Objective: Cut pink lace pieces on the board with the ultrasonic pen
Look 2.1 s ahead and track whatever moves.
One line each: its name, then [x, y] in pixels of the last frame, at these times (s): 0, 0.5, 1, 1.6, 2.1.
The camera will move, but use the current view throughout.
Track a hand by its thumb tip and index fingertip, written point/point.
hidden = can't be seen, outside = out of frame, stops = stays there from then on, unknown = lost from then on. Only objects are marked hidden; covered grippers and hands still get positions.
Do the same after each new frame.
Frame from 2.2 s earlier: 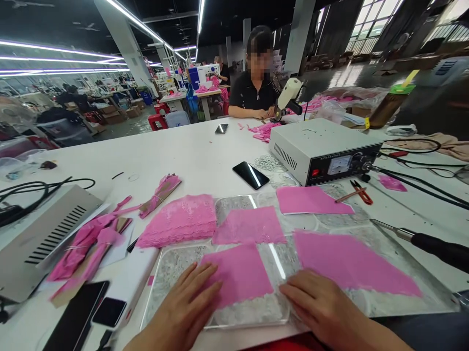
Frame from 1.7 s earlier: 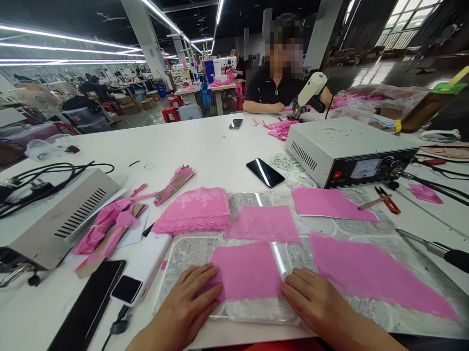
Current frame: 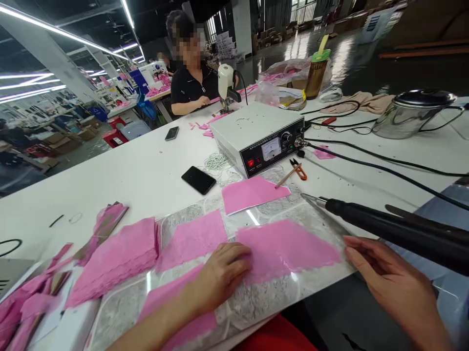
black ultrasonic cutting pen: [396, 230] [396, 230] [388, 222] [391, 203] outside
left hand: [247, 269]/[253, 271] [251, 271]/[264, 266] [296, 267]/[316, 255] [295, 266]/[314, 256] [294, 263]/[316, 256]

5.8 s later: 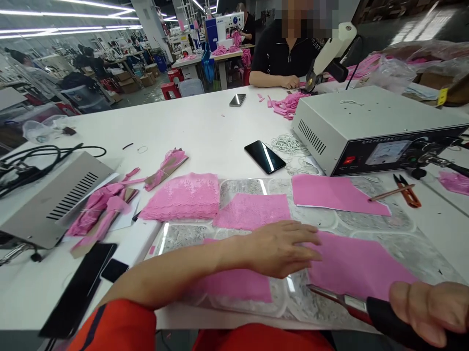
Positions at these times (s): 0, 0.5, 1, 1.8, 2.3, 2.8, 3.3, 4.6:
black ultrasonic cutting pen: hidden hidden [367, 337] [345, 336] [256, 315] [185, 297] [148, 305] [171, 283]
left hand: [311, 267]/[315, 264] [241, 307]/[258, 291] [242, 312]/[257, 286] [243, 317]/[257, 287] [170, 287]/[194, 278] [164, 288]/[186, 283] [168, 287]/[188, 281] [162, 291]/[184, 278]

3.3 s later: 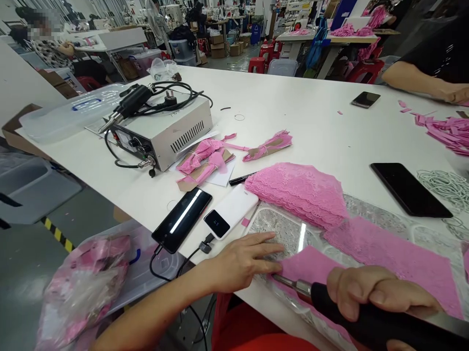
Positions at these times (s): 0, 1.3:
black ultrasonic cutting pen: [370, 318] [408, 311]
right hand: [402, 343]/[381, 306] [437, 325]/[414, 297]

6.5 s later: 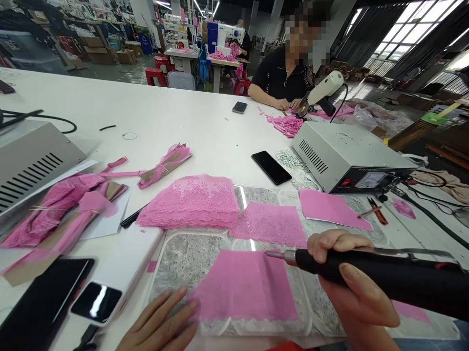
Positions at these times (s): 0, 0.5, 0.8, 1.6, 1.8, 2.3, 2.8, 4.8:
black ultrasonic cutting pen: [381, 273] [362, 266] [344, 262] [304, 264] [291, 266] [279, 267] [259, 286] outside
right hand: [343, 263]/[338, 250] [334, 258]/[331, 250] [320, 256]/[317, 246] [298, 262]/[296, 249] [273, 259]/[271, 248] [262, 264]/[261, 253] [252, 279]/[250, 270] outside

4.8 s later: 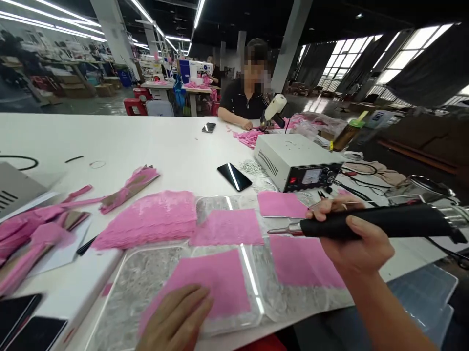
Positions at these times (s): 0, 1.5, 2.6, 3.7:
black ultrasonic cutting pen: [366, 223] [349, 223] [349, 223] [444, 249]
left hand: [206, 319]/[223, 302] [284, 273]/[285, 255] [282, 272]/[285, 255] [268, 266]/[283, 252]
right hand: [342, 219]/[335, 207] [326, 218]/[324, 211] [325, 218]/[323, 214] [406, 239]/[404, 229]

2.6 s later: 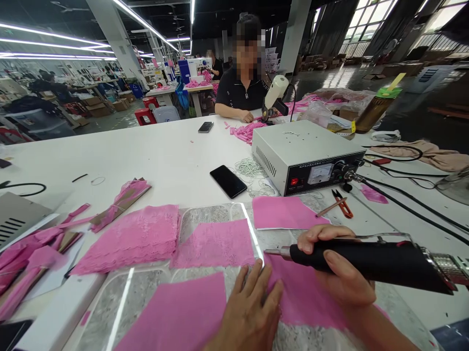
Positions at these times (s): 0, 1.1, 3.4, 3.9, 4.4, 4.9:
black ultrasonic cutting pen: [363, 260] outside hidden outside outside outside
left hand: [276, 305]/[282, 283] [263, 292]/[280, 277] stops
right hand: [326, 248]/[323, 241] outside outside outside outside outside

